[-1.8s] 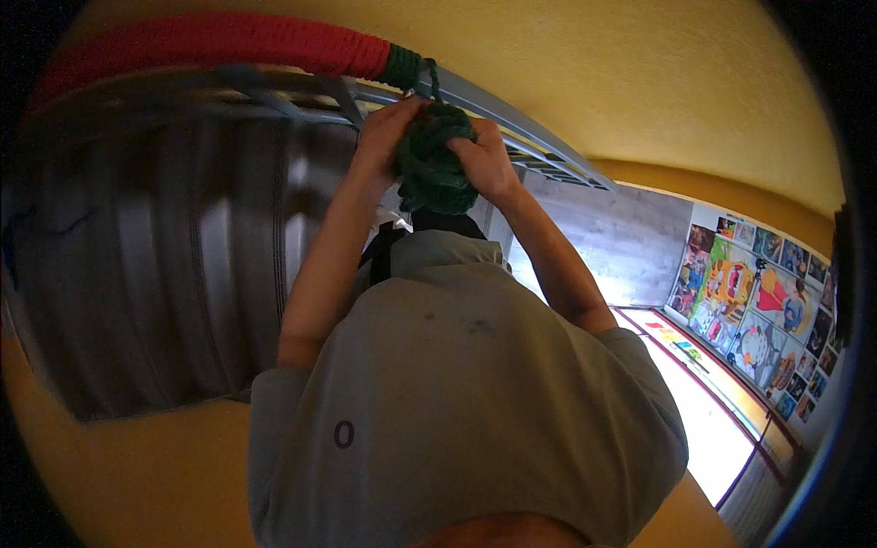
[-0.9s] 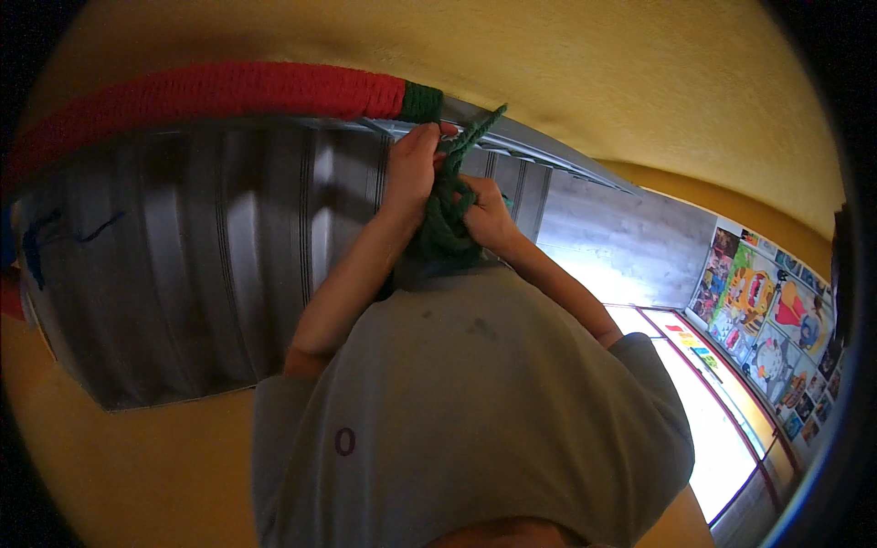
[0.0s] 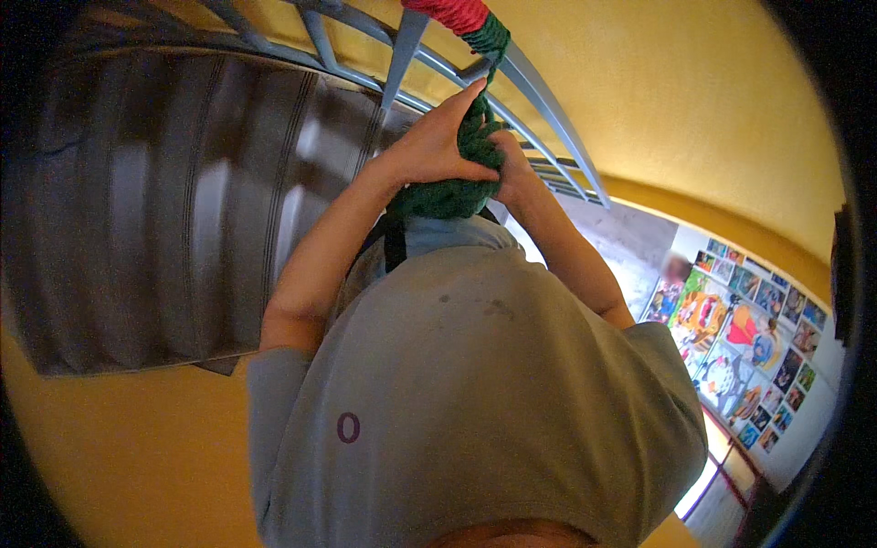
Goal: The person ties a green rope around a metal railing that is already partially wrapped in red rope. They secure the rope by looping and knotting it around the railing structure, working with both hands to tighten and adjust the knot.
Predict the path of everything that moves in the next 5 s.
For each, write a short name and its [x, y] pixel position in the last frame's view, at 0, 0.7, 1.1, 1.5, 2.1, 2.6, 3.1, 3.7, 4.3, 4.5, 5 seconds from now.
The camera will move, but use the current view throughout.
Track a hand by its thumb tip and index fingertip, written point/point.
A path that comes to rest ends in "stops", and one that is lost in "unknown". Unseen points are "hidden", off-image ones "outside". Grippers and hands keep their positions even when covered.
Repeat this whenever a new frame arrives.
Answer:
bundle of thick green rope: [463, 175] [482, 146] [472, 124] [476, 122] [479, 87] [494, 83] [478, 84] [529, 15] [544, 33] [517, 39] [651, 135]
left hand: [489, 172]/[485, 81] [486, 112]/[472, 85] [489, 134]/[466, 81] [468, 80]/[452, 68] [463, 59]/[451, 57] [479, 31]/[464, 27] [500, 44]/[489, 14] [501, 20]/outside [507, 40]/[498, 25] [491, 42]/[484, 29] [475, 62]/[472, 56]
right hand: [481, 131]/[456, 130] [493, 90]/[474, 95] [474, 71]/[460, 81] [502, 77]/[489, 65] [517, 15]/[506, 32] [500, 16]/[490, 27] [493, 12]/[476, 28] [552, 31]/[537, 7] [562, 68]/[552, 25] [520, 60]/[530, 26] [691, 157]/[675, 126]

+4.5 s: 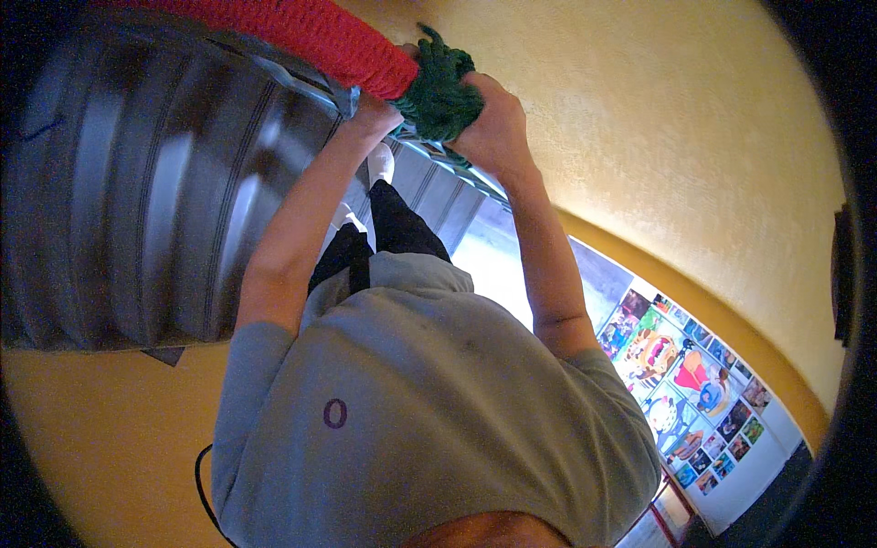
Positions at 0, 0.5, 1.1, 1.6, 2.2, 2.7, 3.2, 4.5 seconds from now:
bundle of thick green rope: [441, 96] [589, 211] [524, 218] [475, 213] [507, 179] [492, 209] [484, 227] [429, 212]
left hand: [432, 85]/[430, 67] [403, 111]/[403, 102] [397, 104]/[398, 97] [394, 101]/[398, 99] [402, 108]/[405, 106] [432, 120]/[418, 100] [457, 122]/[451, 90] [397, 107]/[400, 89]
right hand: [438, 123]/[463, 79] [629, 244]/[621, 204] [567, 235]/[550, 200] [486, 225]/[482, 185] [559, 190]/[511, 130] [528, 233]/[478, 176] [526, 255]/[481, 192] [446, 241]/[426, 193]

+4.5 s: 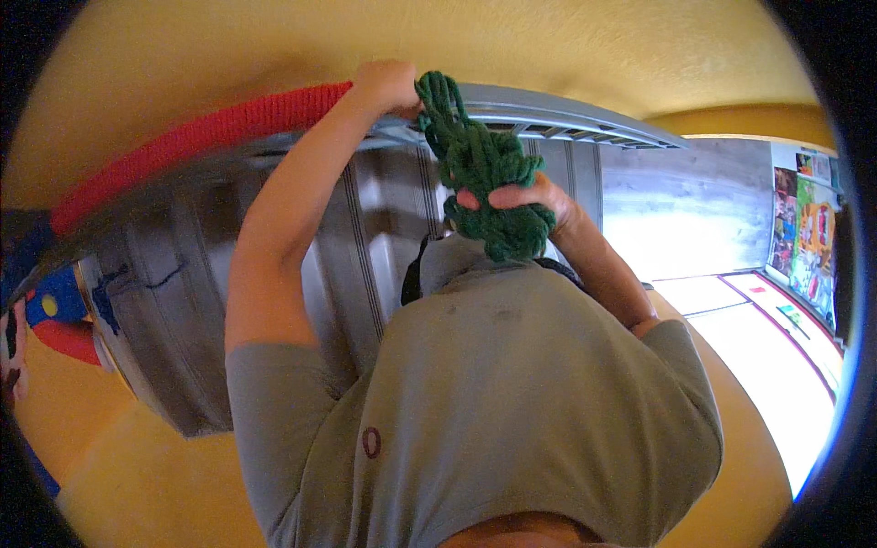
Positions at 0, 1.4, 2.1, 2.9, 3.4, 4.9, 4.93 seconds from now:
bundle of thick green rope: [491, 181] [480, 183] [469, 218] [465, 205] [477, 210] [482, 176] [479, 172]
left hand: [407, 110]/[399, 94] [466, 150]/[444, 158] [433, 160]/[449, 170] [426, 150]/[443, 155] [447, 152]/[462, 150] [432, 143]/[458, 148] [429, 140]/[453, 145]
right hand: [494, 197]/[458, 164] [475, 231]/[479, 204] [456, 227]/[448, 205] [456, 207]/[464, 174] [475, 31]/[469, 43] [409, 94]/[390, 75] [401, 88]/[383, 68]

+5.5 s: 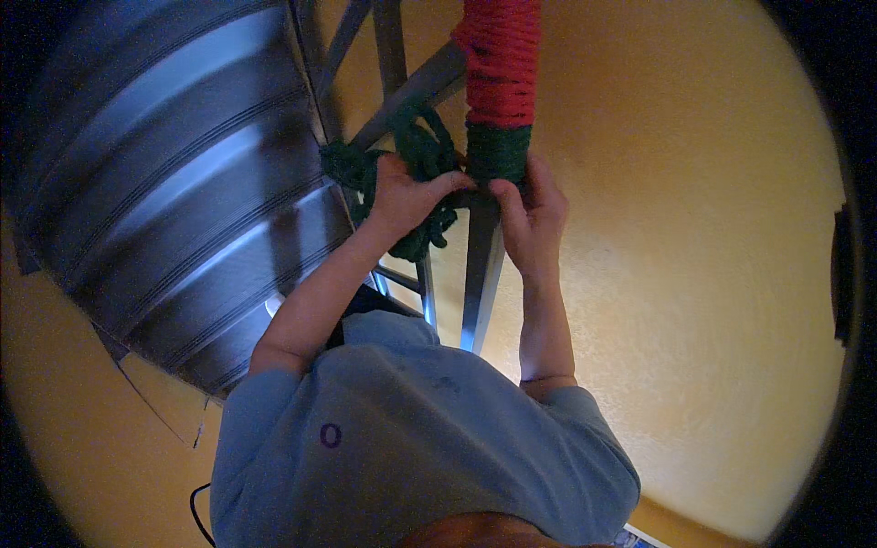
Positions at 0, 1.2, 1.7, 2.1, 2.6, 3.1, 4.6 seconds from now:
bundle of thick green rope: [411, 185] [412, 174] [373, 170] [393, 219] [405, 187] [415, 198] [401, 240]
left hand: [466, 180]/[449, 162] [463, 180]/[466, 192] [437, 168]/[407, 163] [436, 164]/[424, 175] [469, 163]/[464, 160] [478, 143]/[467, 161] [460, 194]/[451, 210]
right hand: [491, 179]/[509, 148] [498, 162]/[481, 142] [501, 134]/[501, 107] [464, 151]/[530, 93] [479, 153]/[540, 115] [488, 140]/[537, 101] [503, 137]/[472, 125]

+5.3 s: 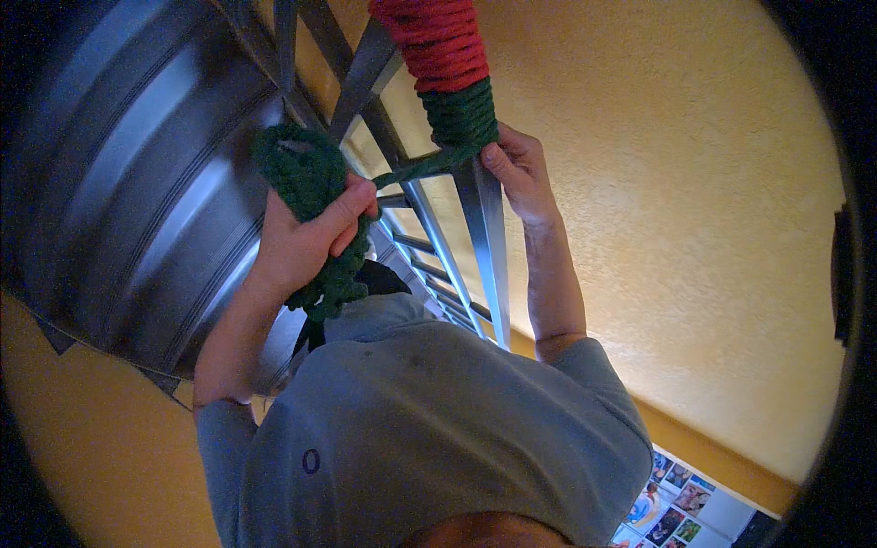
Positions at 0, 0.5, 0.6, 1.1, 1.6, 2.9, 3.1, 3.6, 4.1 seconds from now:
bundle of thick green rope: [315, 212] [325, 229] [324, 199] [369, 174] [384, 138] [458, 93] [492, 117] [521, 224] [469, 220]
left hand: [371, 187]/[366, 201] [375, 208]/[369, 210] [372, 185]/[366, 181] [407, 132]/[403, 138] [421, 97]/[416, 78] [396, 85]/[386, 58] [383, 86]/[384, 62] [467, 134]/[446, 121] [482, 123]/[470, 108]
right hand: [482, 151]/[462, 133] [461, 169]/[444, 119] [452, 166]/[445, 113] [489, 93]/[460, 87] [450, 101]/[426, 98] [459, 102]/[475, 60] [515, 144]/[529, 95] [560, 195]/[528, 181] [504, 208]/[493, 181]

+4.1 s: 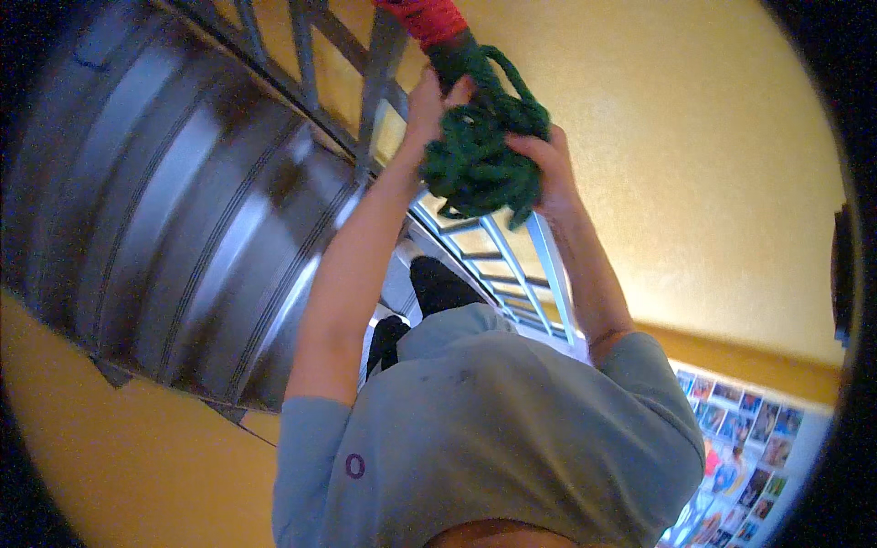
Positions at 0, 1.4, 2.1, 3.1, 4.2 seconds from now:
bundle of thick green rope: [485, 153] [422, 162] [405, 185] [389, 191] [383, 160]
left hand: [474, 80]/[463, 73] [439, 112]/[447, 131] [425, 144]/[424, 147] [409, 136]/[413, 154] [401, 113]/[394, 135]
right hand: [510, 132]/[495, 118] [427, 177]/[415, 175] [417, 181]/[417, 188] [456, 104]/[483, 84] [437, 116]/[477, 92]

